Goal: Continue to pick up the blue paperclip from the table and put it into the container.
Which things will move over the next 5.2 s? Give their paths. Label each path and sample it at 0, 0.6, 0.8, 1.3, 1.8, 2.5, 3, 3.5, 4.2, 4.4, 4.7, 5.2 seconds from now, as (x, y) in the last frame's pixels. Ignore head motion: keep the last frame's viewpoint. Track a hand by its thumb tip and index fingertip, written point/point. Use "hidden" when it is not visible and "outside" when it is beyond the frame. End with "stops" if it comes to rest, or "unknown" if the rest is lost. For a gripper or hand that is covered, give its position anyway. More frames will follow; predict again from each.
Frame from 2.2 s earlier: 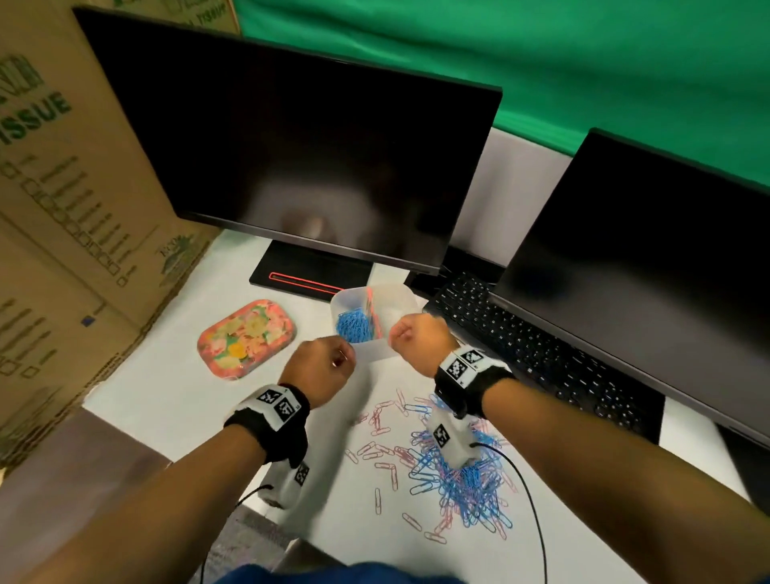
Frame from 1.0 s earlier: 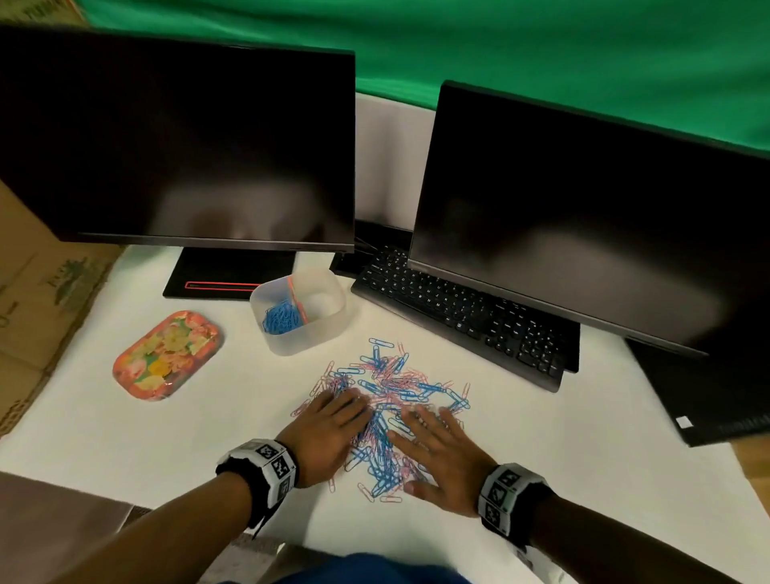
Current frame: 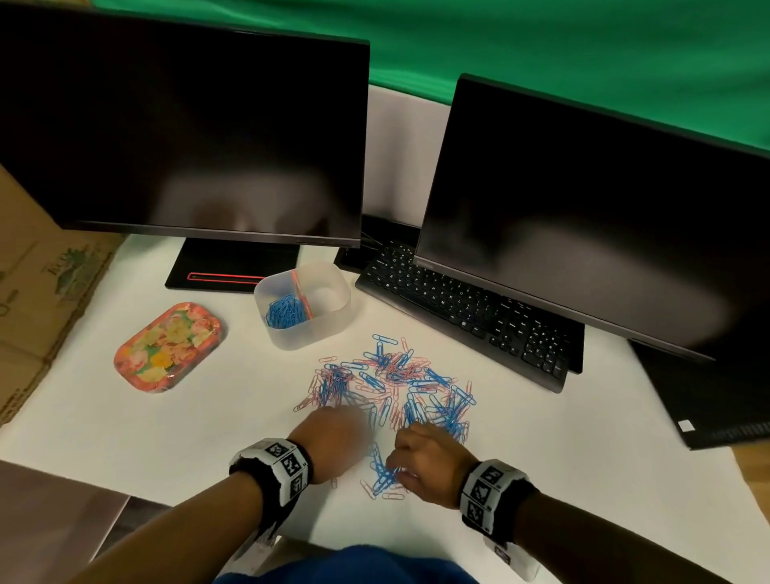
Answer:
small bunch of blue paperclips: hidden hidden (370, 401) (367, 395) (337, 400) (325, 398) (308, 369) (282, 303) hidden hidden hidden hidden
left hand: (363, 447)/(365, 445) (345, 410)/(364, 397) (355, 408)/(372, 402) (364, 387)/(375, 390) (347, 383)/(354, 380) (335, 382)/(350, 380) (317, 353)/(325, 350) (270, 286)/(278, 285) (310, 393)/(316, 396) (322, 401)/(316, 402) (305, 407)/(309, 410) (308, 401)/(308, 400)
right hand: (397, 476)/(394, 474) (404, 437)/(399, 438) (399, 433)/(397, 434) (392, 414)/(385, 419) (396, 444)/(383, 440) (396, 443)/(379, 439) (371, 393)/(364, 397) (302, 311)/(295, 299) (373, 448)/(362, 445) (380, 458)/(371, 459) (383, 466)/(384, 471) (386, 453)/(381, 458)

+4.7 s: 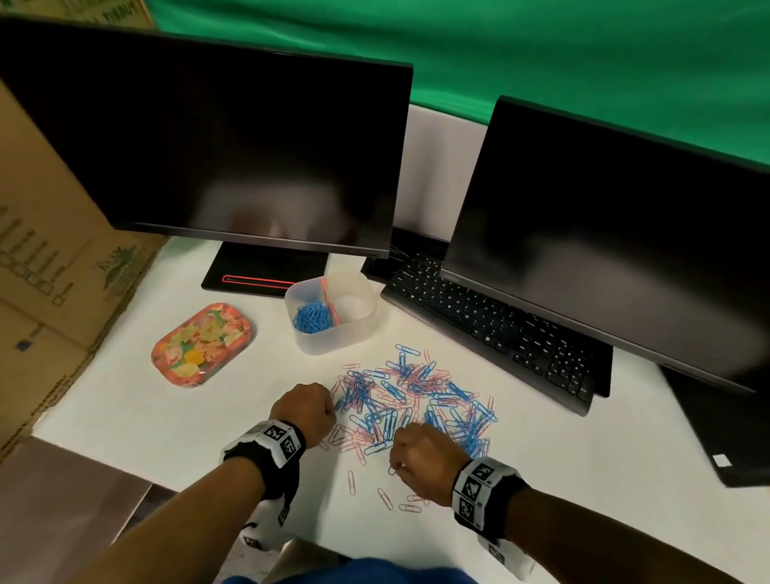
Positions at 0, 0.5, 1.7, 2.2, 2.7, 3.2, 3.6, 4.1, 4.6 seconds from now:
small bunch of blue paperclips: hidden hidden (322, 384) (324, 385) (326, 385) (311, 312) (309, 307) hidden hidden
small bunch of blue paperclips: hidden hidden hidden (381, 461) (398, 430) (357, 337) (326, 311) hidden hidden
left hand: (327, 411)/(331, 415) (330, 405)/(330, 405) (327, 365)/(324, 374) (339, 400)/(334, 397) (338, 391)/(331, 396) (313, 329)/(313, 315) (306, 317)/(306, 307) (310, 308)/(313, 301) (356, 389)/(363, 391)
right hand: (402, 477)/(402, 482) (404, 464)/(400, 468) (392, 440)/(377, 438) (392, 452)/(387, 446) (382, 435)/(380, 439) (349, 330)/(345, 326) (323, 286)/(321, 295) (329, 307)/(323, 299) (429, 415)/(419, 415)

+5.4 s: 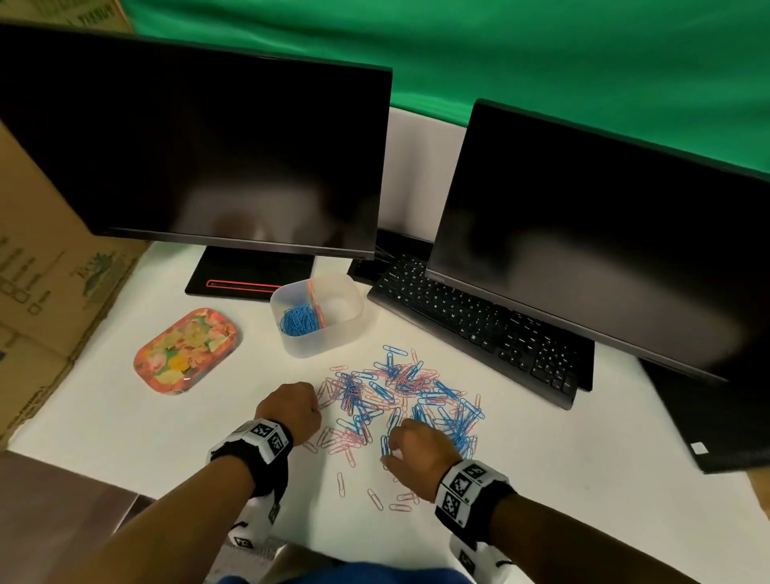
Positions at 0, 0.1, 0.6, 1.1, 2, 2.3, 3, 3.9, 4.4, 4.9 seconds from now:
pile of blue and pink paperclips: (397, 412) (397, 412) (397, 412) (397, 412) (397, 412) (397, 412) (397, 412) (403, 423) (398, 430) (398, 430)
small bunch of blue paperclips: hidden hidden hidden (337, 408) (307, 343) (292, 322) hidden hidden hidden hidden
small bunch of blue paperclips: (385, 446) (384, 446) (379, 452) (385, 444) (355, 372) (329, 327) hidden hidden hidden hidden
left hand: (311, 408)/(314, 408) (308, 407)/(310, 402) (339, 421)/(340, 424) (324, 411)/(340, 407) (312, 361)/(312, 346) (293, 329)/(288, 319) (356, 392)/(369, 394) (378, 445)/(393, 435) (382, 413)/(385, 413) (387, 411)/(386, 411)
right hand: (385, 450)/(392, 445) (379, 453)/(391, 444) (396, 450)/(393, 451) (393, 442)/(391, 432) (355, 386)/(351, 377) (325, 325)/(323, 319) (407, 391)/(399, 392) (443, 453)/(440, 418) (457, 392)/(453, 378) (455, 396)/(457, 398)

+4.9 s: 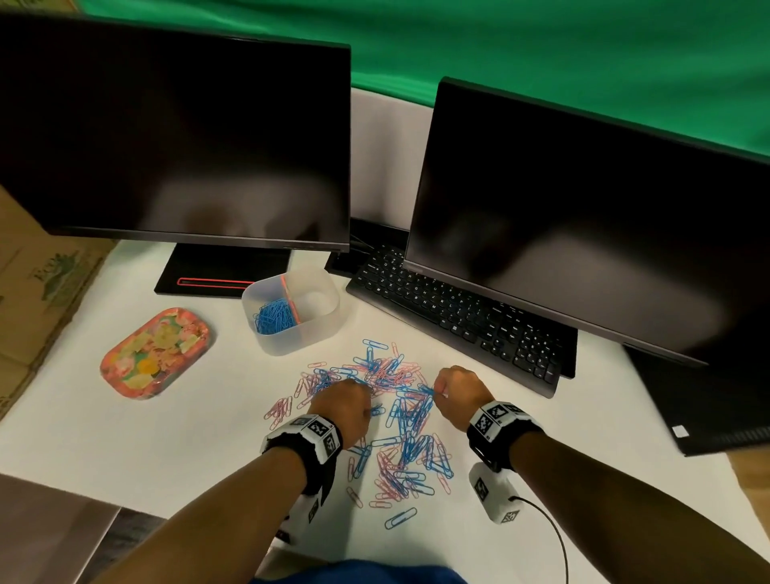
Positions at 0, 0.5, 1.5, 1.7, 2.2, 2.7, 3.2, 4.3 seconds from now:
small bunch of blue paperclips: (375, 411) (368, 382) (351, 359) (310, 315) hidden hidden hidden hidden
blue paperclip: (427, 390) (421, 391) (393, 372) (365, 347) (289, 298) hidden hidden hidden
left hand: (366, 407)/(366, 407) (363, 393)/(373, 373) (350, 348)/(352, 348) (304, 310)/(305, 306) (246, 293)/(251, 288) (256, 331)/(264, 325) (320, 393)/(331, 382) (291, 377)/(303, 369)
right hand: (437, 389)/(439, 390) (437, 391)/(423, 384) (409, 376)/(396, 370) (373, 349)/(364, 343) (306, 291)/(292, 287) (336, 313)/(322, 312) (363, 414)/(342, 398) (376, 402)/(364, 389)

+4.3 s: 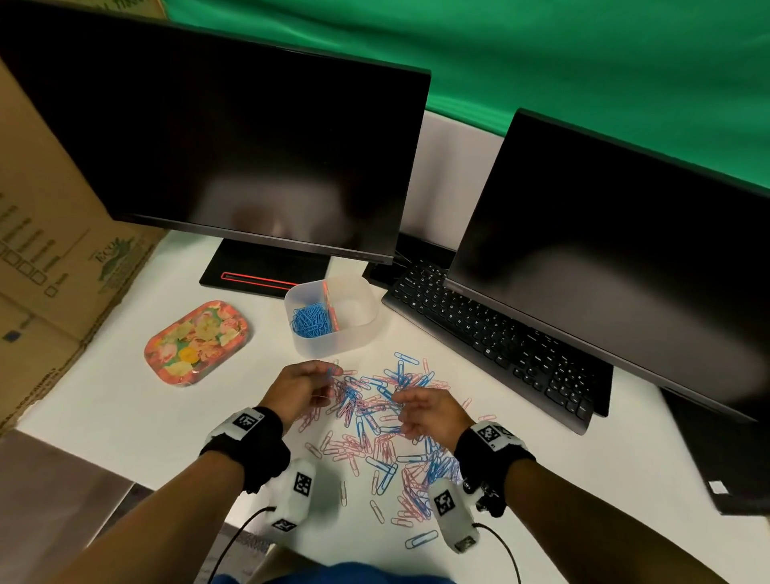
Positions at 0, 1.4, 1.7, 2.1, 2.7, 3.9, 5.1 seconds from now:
small bunch of blue paperclips: hidden (413, 407) (414, 400) (410, 419) (385, 481) (331, 316) hidden
left hand: (325, 382)/(338, 376) (339, 396)/(342, 397) (309, 375)/(325, 373) (346, 401)/(345, 395) (334, 401)/(337, 403) (300, 287)/(312, 298) (343, 409)/(341, 418)
right hand: (406, 418)/(395, 403) (404, 408)/(397, 408) (414, 405)/(401, 400) (399, 406)/(399, 405) (391, 477)/(381, 470) (328, 313)/(323, 306) (392, 429)/(386, 430)

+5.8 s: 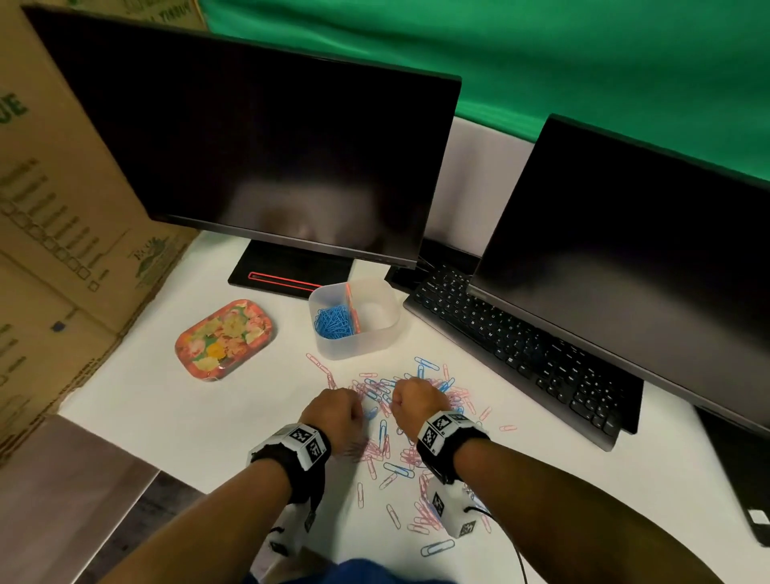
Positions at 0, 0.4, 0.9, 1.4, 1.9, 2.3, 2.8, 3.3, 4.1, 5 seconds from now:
small bunch of blue paperclips: hidden hidden (408, 380) (417, 402) (411, 453) (400, 465) (395, 467) (399, 471) (362, 336) hidden
blue paperclip: hidden hidden (362, 389) (376, 397) hidden hidden hidden (353, 361) hidden hidden
left hand: (355, 417)/(357, 421) (358, 409)/(365, 409) (360, 401)/(360, 407) (371, 416)/(385, 397) (383, 425)/(377, 421) (375, 423)/(373, 410) (369, 406)/(371, 408) (358, 369)/(363, 361) (325, 289)/(330, 292) (344, 354)/(351, 352)
right hand: (397, 398)/(398, 400) (401, 389)/(399, 389) (413, 385)/(407, 385) (417, 397)/(414, 400) (398, 456)/(416, 462) (405, 462)/(405, 456) (410, 466)/(413, 462) (409, 464)/(405, 456) (364, 322)/(366, 327) (396, 343)/(383, 340)

